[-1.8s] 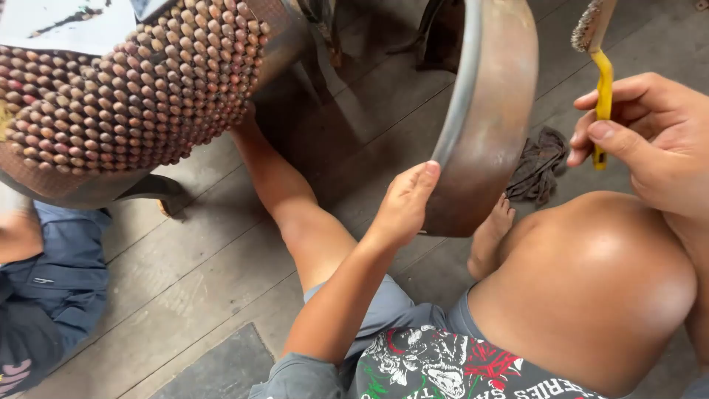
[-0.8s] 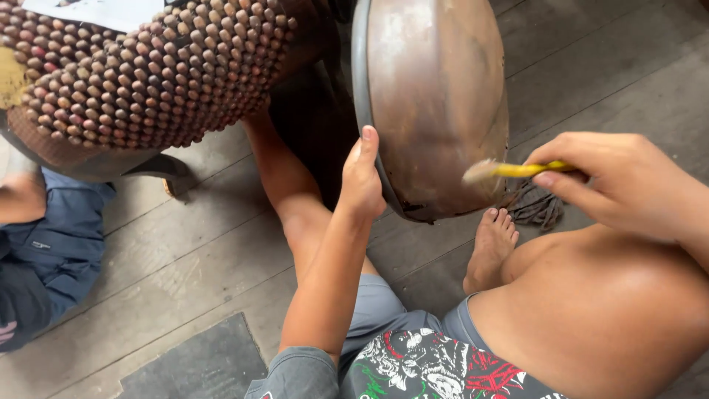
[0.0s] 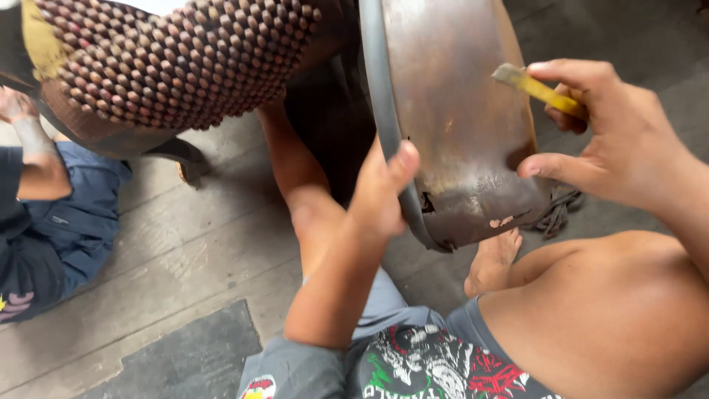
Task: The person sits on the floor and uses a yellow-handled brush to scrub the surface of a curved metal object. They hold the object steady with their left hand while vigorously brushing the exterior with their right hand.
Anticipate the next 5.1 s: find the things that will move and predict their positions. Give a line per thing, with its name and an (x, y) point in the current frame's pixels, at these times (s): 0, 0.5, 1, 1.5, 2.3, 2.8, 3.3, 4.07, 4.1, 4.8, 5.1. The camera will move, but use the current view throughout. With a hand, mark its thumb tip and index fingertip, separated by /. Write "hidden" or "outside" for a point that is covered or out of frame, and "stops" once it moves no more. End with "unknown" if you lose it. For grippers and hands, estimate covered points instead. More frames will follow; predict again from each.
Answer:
curved rusty metal cover with gray rim: (452, 105) (446, 103) (452, 93) (473, 117) (516, 122) (513, 121) (517, 120) (517, 125) (512, 126) (522, 131) (512, 131)
yellow-handled wire brush: (547, 95) (519, 177) (503, 207) (499, 198) (522, 163) (522, 184) (503, 211) (521, 194) (533, 175) (506, 218) (519, 188)
left hand: (407, 149)/(419, 118) (395, 151)/(420, 115) (390, 184)/(439, 156) (412, 215)/(454, 214) (437, 226)/(458, 247) (441, 222)/(461, 244) (441, 218)/(460, 238) (436, 220)/(459, 239) (436, 220)/(456, 242) (443, 228)/(471, 239) (441, 232)/(468, 243)
right hand: (525, 178)/(546, 69) (530, 187)/(532, 166) (517, 210)/(516, 195) (515, 208)/(483, 203) (553, 148)/(529, 147) (533, 191)/(505, 189) (486, 194)/(525, 184) (497, 186)/(542, 177) (505, 170)/(553, 165) (480, 215)/(526, 203) (494, 189)/(537, 173)

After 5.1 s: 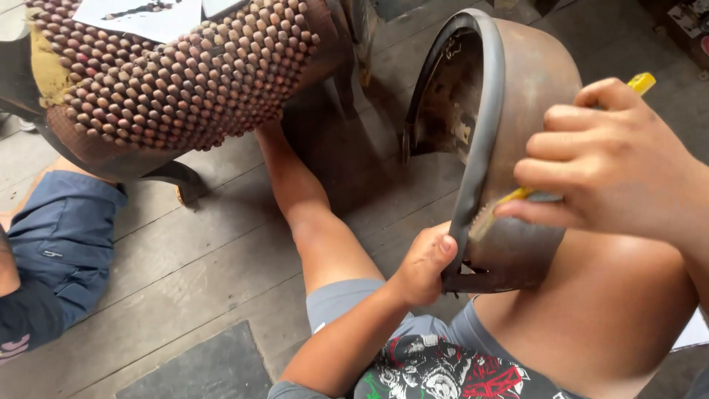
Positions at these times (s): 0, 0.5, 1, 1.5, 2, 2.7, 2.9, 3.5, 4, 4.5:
curved rusty metal cover with gray rim: (515, 139) (515, 126) (510, 133) (519, 133) (525, 133) (524, 143) (528, 142) (528, 150) (523, 153) (522, 150)
yellow-handled wire brush: (526, 193) (540, 135) (537, 148) (510, 212) (495, 240) (518, 225) (509, 247) (556, 212) (563, 234) (579, 210)
left hand: (452, 239)/(477, 249) (443, 240)/(466, 251) (442, 235)/(469, 243) (442, 225)/(478, 231) (443, 231)/(472, 242) (445, 231)/(471, 243) (446, 229)/(473, 243) (446, 238)/(481, 241) (441, 236)/(473, 244) (439, 230)/(467, 242)
right hand: (502, 195)/(543, 177) (509, 135)/(568, 128) (505, 150)/(557, 147) (489, 213)/(532, 200) (489, 235)/(517, 221) (513, 223)/(548, 211) (498, 242)/(534, 234) (535, 210)/(578, 209) (541, 228)/(585, 228) (512, 270)/(546, 257)

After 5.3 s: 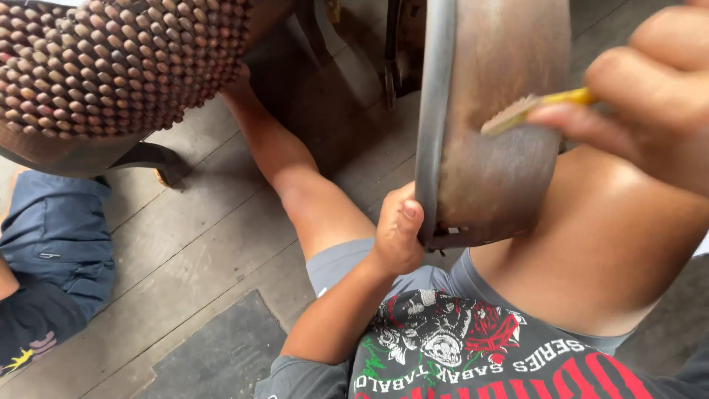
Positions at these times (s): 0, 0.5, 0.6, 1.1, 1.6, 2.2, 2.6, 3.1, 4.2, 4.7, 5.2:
curved rusty metal cover with gray rim: (494, 89) (487, 99) (489, 93) (481, 86) (479, 93) (467, 80) (460, 76) (480, 67) (455, 62) (461, 68) (436, 59)
yellow-handled wire brush: (578, 98) (553, 84) (504, 162) (505, 149) (519, 77) (507, 154) (480, 202) (477, 202) (533, 127) (517, 117) (498, 92)
left hand: (413, 204)/(449, 205) (414, 203)/(448, 209) (415, 204)/(452, 203) (404, 207)/(434, 213) (405, 201)/(438, 201) (388, 178)/(422, 181) (375, 141)/(422, 139) (388, 97)/(412, 136) (348, 58)/(406, 28) (384, 94)/(425, 70) (359, 100)/(394, 74)
right hand: (545, 111)/(617, 106) (517, 105)/(571, 90) (486, 174)/(534, 159) (473, 147)/(548, 134) (488, 70)/(564, 79) (493, 144)/(544, 135) (472, 198)/(509, 182) (467, 192)/(508, 174) (508, 118)/(573, 131) (487, 106)/(550, 117) (474, 92)/(538, 102)

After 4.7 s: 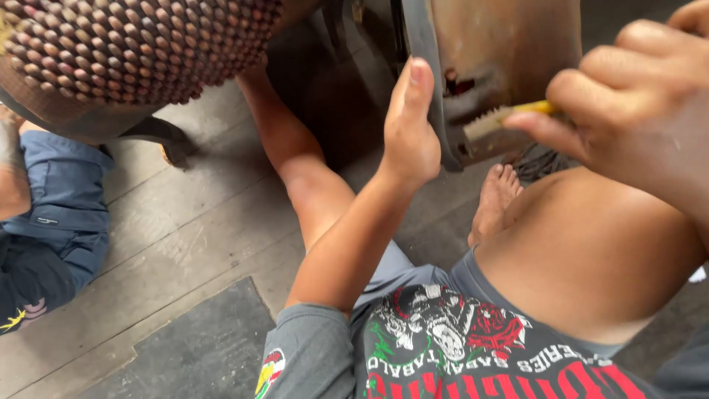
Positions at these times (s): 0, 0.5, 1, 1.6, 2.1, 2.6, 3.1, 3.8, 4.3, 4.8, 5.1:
curved rusty metal cover with gray rim: (496, 50) (471, 40) (482, 36) (480, 45) (476, 44) (471, 40) (483, 31) (483, 30) (476, 28) (451, 29) (456, 33)
yellow-handled wire brush: (543, 107) (528, 81) (499, 114) (505, 95) (543, 74) (543, 105) (515, 99) (510, 113) (481, 125) (464, 100) (509, 70)
left hand: (416, 69)/(459, 50) (387, 75)/(427, 52) (395, 71)/(437, 68) (399, 71)/(449, 46) (392, 71)/(443, 60) (383, 62)/(433, 67) (392, 65)/(436, 60) (394, 66)/(443, 61) (403, 76)/(450, 46) (389, 88)/(437, 64) (381, 84)/(425, 84)
right hand: (514, 95)/(577, 110) (502, 79)/(567, 94) (472, 109)/(530, 110) (475, 83)/(543, 95) (520, 73)/(578, 86) (516, 102)/(577, 108) (491, 93)/(545, 100) (486, 106)/(543, 108) (471, 112)/(520, 100) (451, 89)/(501, 75) (492, 64)/(550, 62)

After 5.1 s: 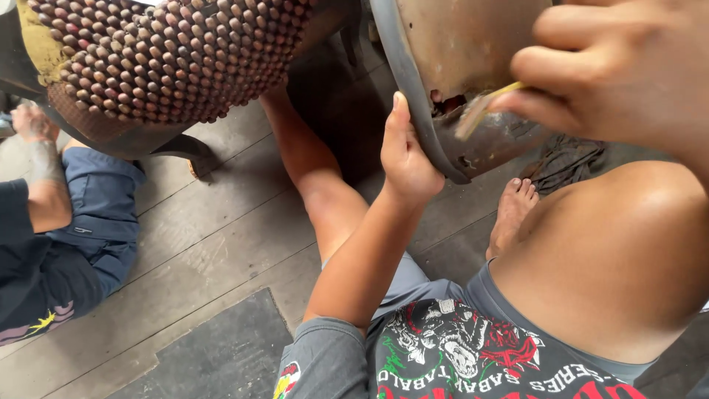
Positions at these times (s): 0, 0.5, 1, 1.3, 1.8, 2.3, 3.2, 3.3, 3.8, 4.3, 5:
curved rusty metal cover with gray rim: (465, 53) (455, 30) (451, 29) (456, 39) (469, 56) (527, 39) (538, 62) (541, 62) (533, 59) (535, 66) (541, 66)
yellow-handled wire brush: (516, 86) (533, 120) (513, 148) (563, 133) (536, 144) (550, 181) (600, 72) (590, 39) (598, 9) outside (564, 147)
left hand: (395, 100)/(437, 100) (374, 80)/(420, 79) (369, 74)/(414, 74) (378, 83)/(421, 79) (405, 132)/(438, 123) (471, 161)/(507, 139) (474, 156)/(506, 142) (475, 151)/(509, 138) (468, 152)/(505, 135) (472, 167)/(511, 139) (480, 176)/(517, 157)
right hand: (500, 82)/(555, 80) (512, 109)/(563, 96) (502, 144)/(537, 131) (528, 147)/(588, 121) (506, 147)/(558, 129) (522, 202)/(556, 163) (552, 130)/(606, 51) (521, 158)/(586, 6) (526, 79)/outside (533, 61)/outside (536, 162)/(586, 134)

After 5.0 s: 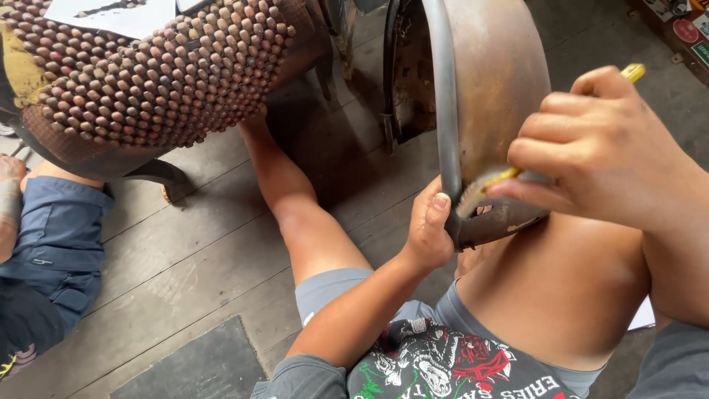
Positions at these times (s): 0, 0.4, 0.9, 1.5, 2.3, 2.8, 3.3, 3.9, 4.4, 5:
curved rusty metal cover with gray rim: (493, 102) (497, 106) (491, 103) (498, 107) (497, 116) (496, 116) (498, 117) (500, 109) (486, 106) (494, 122)
yellow-handled wire brush: (514, 172) (511, 176) (526, 153) (525, 140) (541, 92) (533, 86) (524, 93) (539, 77) (532, 83) (546, 86)
left hand: (445, 197)/(478, 180) (446, 197)/(482, 184) (443, 198)/(474, 178) (449, 199)/(481, 184) (444, 206)/(480, 191) (447, 207)/(471, 186) (449, 208)/(471, 195) (447, 206)/(470, 189) (436, 205)/(461, 179) (447, 217)/(472, 184)
right hand: (492, 184)/(531, 161) (489, 186)/(521, 166) (518, 154)/(534, 144) (527, 146)/(530, 120) (557, 104)/(547, 77) (557, 96)/(541, 72) (545, 104)/(527, 78) (575, 80)/(554, 61) (563, 86)/(543, 62) (568, 93)/(555, 66)

